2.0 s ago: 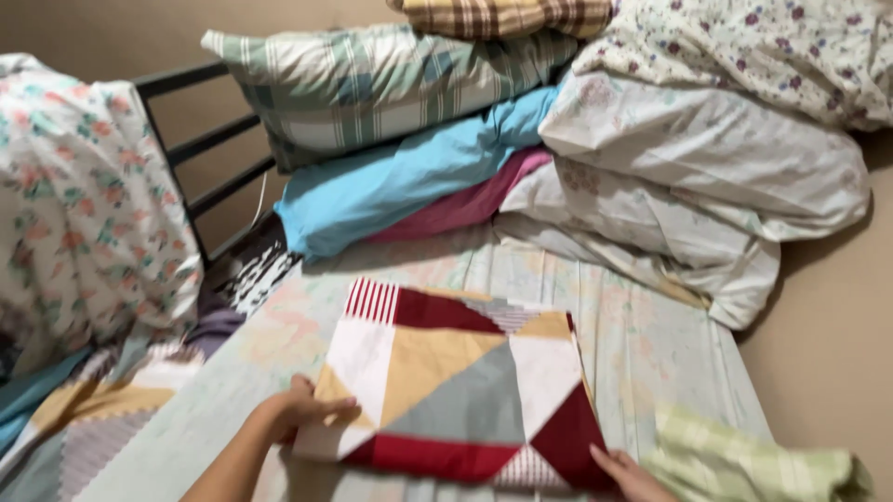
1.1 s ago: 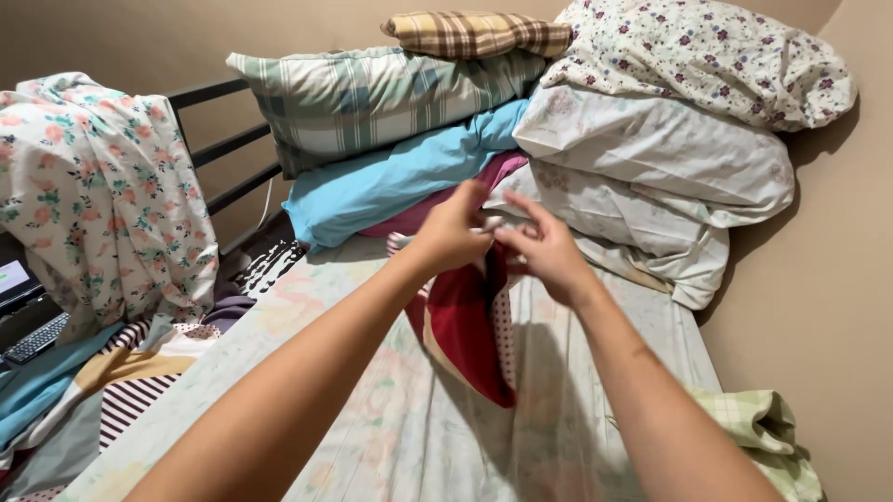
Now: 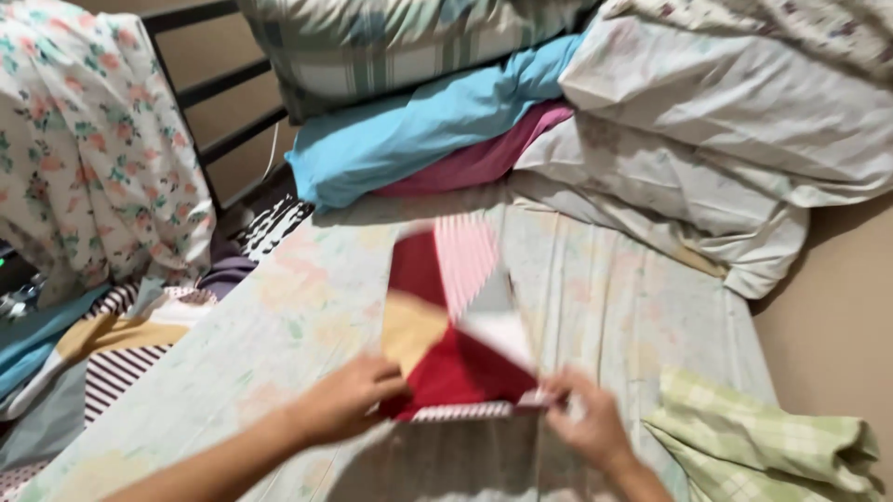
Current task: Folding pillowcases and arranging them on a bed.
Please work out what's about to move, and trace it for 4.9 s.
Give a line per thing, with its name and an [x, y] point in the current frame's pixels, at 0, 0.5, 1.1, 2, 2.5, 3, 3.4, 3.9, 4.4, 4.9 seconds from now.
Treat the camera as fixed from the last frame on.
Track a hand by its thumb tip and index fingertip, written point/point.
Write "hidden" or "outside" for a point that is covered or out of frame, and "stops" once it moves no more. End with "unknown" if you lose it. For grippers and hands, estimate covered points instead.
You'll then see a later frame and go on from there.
red, yellow and grey patchwork pillowcase: [453, 328] [436, 403] [448, 403] [448, 332] [442, 325] [445, 315] [437, 320] [437, 320] [437, 320] [455, 333]
red, yellow and grey patchwork pillowcase: [112, 356] [112, 356] [112, 356] [112, 356] [112, 356] [112, 356] [112, 356] [35, 406] outside [289, 243]
loose light blue pillowcase: [35, 342] [35, 342] [35, 342] [35, 342] [35, 342] [35, 342] [35, 342] [35, 342] outside [79, 288]
left hand: [391, 409]/[405, 394] [404, 381]/[412, 365] [460, 369]/[454, 317] [377, 318]/[404, 335] [395, 351]/[377, 321] [188, 340]/[175, 310] [123, 386]/[57, 332] [125, 372]/[133, 365] [163, 229]/[147, 202] [313, 173]/[286, 150]
right hand: [555, 404]/[551, 386] [495, 369]/[496, 367] [483, 358]/[493, 325] [516, 328]/[513, 346] [494, 316]/[517, 292] [475, 300]/[496, 261] [224, 344]/[225, 305] [119, 423]/[142, 351] [146, 264]/[192, 192] [454, 369]/[440, 354]

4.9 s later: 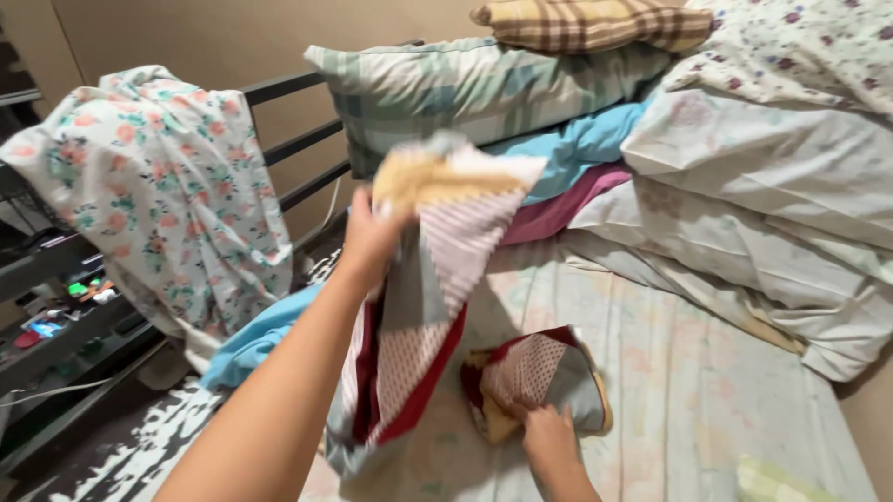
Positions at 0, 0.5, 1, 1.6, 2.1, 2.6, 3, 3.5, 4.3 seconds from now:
red, yellow and grey patchwork pillowcase: [537, 382] [650, 418] [687, 422] stops
red, yellow and grey patchwork pillowcase: [416, 293] [426, 352] [484, 280] [459, 332] [450, 344] [578, 209] [731, 141] [748, 142] outside
loose light blue pillowcase: [265, 342] [308, 398] stops
left hand: [412, 216]/[385, 192] [445, 412]/[439, 366] [471, 174]/[481, 143] [405, 308]/[361, 255] [372, 350]/[364, 350] [436, 27]/outside outside outside outside
right hand: [527, 418]/[512, 400] [603, 433]/[604, 403] [544, 323]/[536, 315] [571, 350]/[562, 326] [487, 424]/[486, 411] outside outside outside outside

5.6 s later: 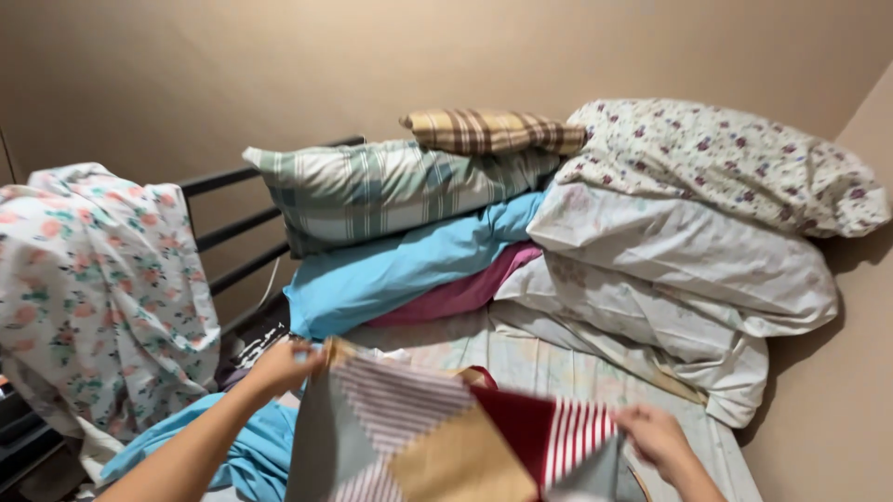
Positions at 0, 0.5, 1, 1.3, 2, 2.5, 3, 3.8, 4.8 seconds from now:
red, yellow and grey patchwork pillowcase: [453, 439] [434, 441] [457, 455] [481, 454] [539, 476] outside outside [560, 438] [308, 401]
left hand: [325, 359]/[317, 357] [354, 443]/[319, 384] [321, 471]/[309, 475] [421, 328]/[428, 316] [456, 353]/[471, 317] outside outside/[374, 468] [526, 445]/[507, 430] [325, 325]/[295, 317]

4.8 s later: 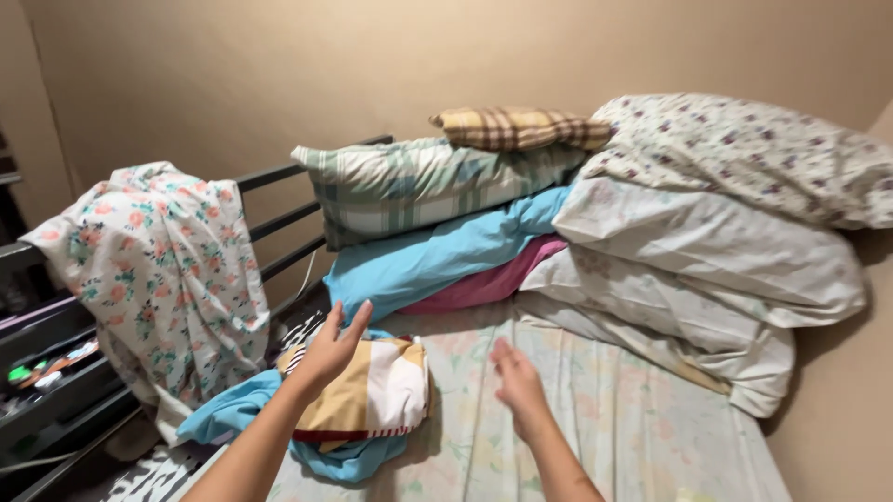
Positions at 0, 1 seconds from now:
left hand: [370, 311]/[337, 304] [402, 290]/[381, 268]
right hand: [501, 345]/[491, 359] [580, 334]/[560, 332]

